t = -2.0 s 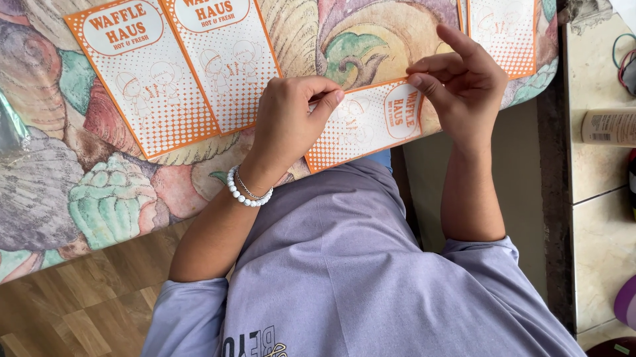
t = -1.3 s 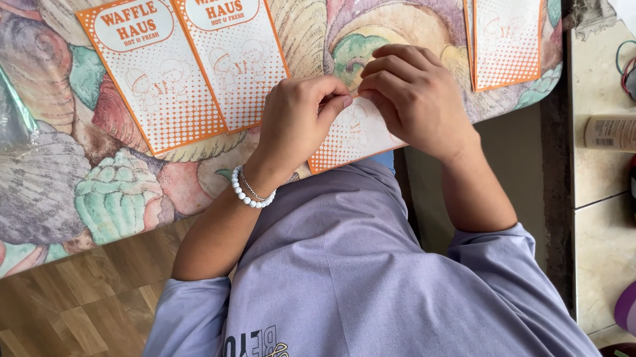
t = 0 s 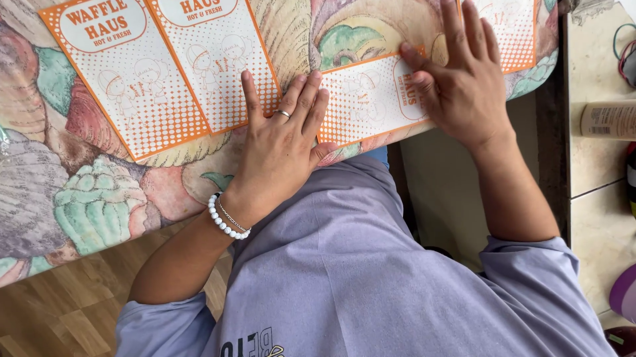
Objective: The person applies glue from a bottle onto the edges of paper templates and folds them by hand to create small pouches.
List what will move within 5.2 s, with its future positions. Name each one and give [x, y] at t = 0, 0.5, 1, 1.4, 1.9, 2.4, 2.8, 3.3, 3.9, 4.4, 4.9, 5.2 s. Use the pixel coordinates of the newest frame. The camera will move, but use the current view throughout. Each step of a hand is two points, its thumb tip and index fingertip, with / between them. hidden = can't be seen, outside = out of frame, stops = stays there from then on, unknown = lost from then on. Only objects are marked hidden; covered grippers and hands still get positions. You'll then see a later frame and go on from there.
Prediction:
orange and white Waffle Haus paper pouch: [373, 99] [381, 87] [374, 85] [387, 81] [334, 94] [308, 125] [298, 128] [286, 130] [275, 134] [273, 131] [268, 148] [264, 138]
left hand: [341, 148]/[328, 90] [349, 111]/[335, 73] [363, 147]/[332, 61] [371, 151]/[278, 62] [260, 41]/[323, 24] [246, 30]/[280, 14] [232, 35]/[266, 10] [213, 33]/[256, 16] [210, 29]/[262, 20] [168, 47]/[205, 20] [160, 157]/[173, 88] [162, 142]/[183, 66]
right hand: [413, 78]/[400, 44] [426, 100]/[448, 81] [415, 71]/[429, 59] [461, 74]/[483, 85] [392, 177]/[361, 168] [342, 218]/[355, 195] [366, 174]/[348, 178] [305, 202]/[376, 200] [277, 222]/[383, 229] [307, 237]/[336, 210] [304, 243]/[307, 189] [289, 261]/[262, 167]

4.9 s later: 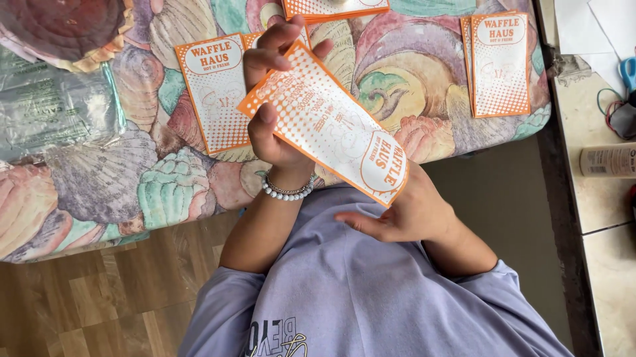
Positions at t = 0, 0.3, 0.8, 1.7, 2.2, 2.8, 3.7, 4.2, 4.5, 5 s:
orange and white Waffle Haus paper pouch: [330, 124] [328, 117] [322, 111] [322, 113] [338, 132] [341, 123] [346, 132] [354, 144] [360, 145] [362, 151]
left hand: [273, 108]/[288, 69] [275, 99]/[297, 57] [248, 117]/[301, 26] [241, 120]/[301, 25] [242, 75]/[292, 58] [279, 68]/[288, 44] [274, 82]/[286, 60] [309, 114]/[306, 105] [312, 119]/[307, 118] [302, 122]/[300, 127]
right hand: [339, 219]/[349, 169] [325, 236]/[318, 149] [316, 216]/[316, 146] [314, 216]/[316, 152] [371, 236]/[345, 151] [382, 217]/[349, 140] [416, 200]/[380, 150] [423, 192]/[381, 148] [426, 189]/[382, 149] [432, 183]/[384, 149]

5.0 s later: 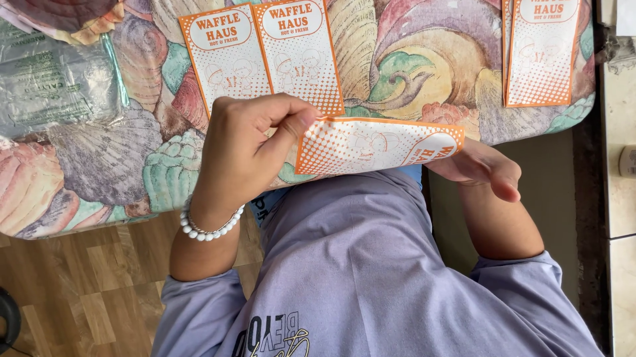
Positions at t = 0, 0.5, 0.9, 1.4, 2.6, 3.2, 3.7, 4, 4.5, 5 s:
orange and white Waffle Haus paper pouch: [378, 145] [382, 137] [382, 133] [373, 143] [452, 183] [540, 57] stops
orange and white Waffle Haus paper pouch: [300, 61] [300, 61] [300, 61] [300, 61] [300, 61] [301, 59] [330, 59] [369, 56] [370, 54] [385, 67]
left hand: [314, 113]/[312, 118] [316, 96]/[313, 111] [314, 95]/[315, 93] [324, 97]/[319, 96] [262, 98]/[305, 98] [327, 120]/[322, 91] [350, 115]/[366, 93] [390, 103]/[409, 85] [417, 113]/[441, 75] [382, 92]/[375, 88]
right hand: [450, 178]/[400, 138] [486, 202]/[395, 145] [497, 214]/[393, 140] [380, 252]/[346, 138] [509, 160]/[451, 137] [594, 38]/[601, 50] [398, 97]/[410, 66] [408, 81]/[414, 51] [397, 113]/[409, 81] [428, 108]/[440, 89]

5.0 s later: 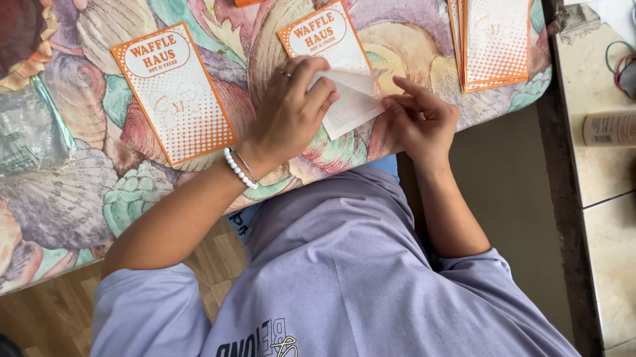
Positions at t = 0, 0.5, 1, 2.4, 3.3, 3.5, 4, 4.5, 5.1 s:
orange and white Waffle Haus paper pouch: [333, 67] [372, 53] [378, 57] [366, 57] [349, 57] [348, 59] stops
white glue bottle with red tip: [611, 128] [611, 128] [632, 123] [408, 151] [526, 87] [492, 90] [446, 85] [440, 100] [426, 103]
left hand: [336, 93]/[326, 90] [323, 107]/[341, 84] [338, 117]/[355, 89] [361, 92]/[379, 52] [360, 102]/[380, 72] stops
right hand: [387, 101]/[396, 81] [423, 91]/[445, 65] [598, 126]/outside [412, 164]/[409, 150] [549, 87]/[522, 69] [475, 91]/[495, 71] [419, 86]/[447, 76] [414, 102]/[435, 92] [403, 106]/[425, 92]

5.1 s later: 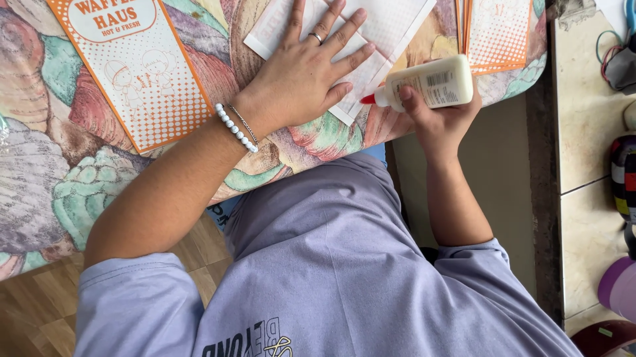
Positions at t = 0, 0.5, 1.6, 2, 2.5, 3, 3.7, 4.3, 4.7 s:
white glue bottle with red tip: [427, 85] [495, 58] [417, 91] [391, 105] [391, 110] [382, 118] [470, 79] [475, 75] [540, 63]
left hand: [356, 86]/[375, 45] [318, 66]/[336, 42] [316, 102]/[327, 71] stops
right hand: [404, 88]/[428, 73] [502, 46]/[481, 44] [392, 88]/[410, 94] [369, 102]/[402, 85] [369, 104]/[399, 97] [356, 115]/[387, 98] [447, 70]/[486, 68] [454, 66]/[484, 68] [534, 54]/[541, 42]

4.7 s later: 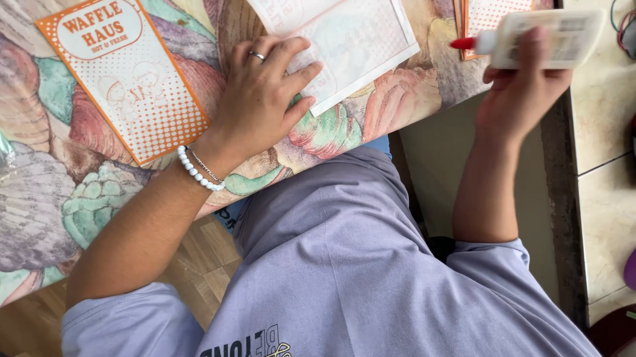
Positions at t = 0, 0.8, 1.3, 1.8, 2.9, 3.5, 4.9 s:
orange and white Waffle Haus paper pouch: [332, 30] [324, 19] [325, 23] [343, 23] [350, 70] [375, 81] [369, 102]
white glue bottle with red tip: [542, 41] [530, 90] [472, 83] [509, 80] outside stops
left hand: [312, 101]/[319, 68] [270, 22]/outside [271, 28]/outside [287, 23]/outside [318, 69]/[297, 56] [340, 116]/[321, 96] [331, 88]/[328, 77]
right hand: [536, 30]/[544, 17] [507, 99]/[546, 78] [451, 88]/[484, 67] [497, 90]/[528, 77] outside [399, 51]/outside [415, 56]/outside

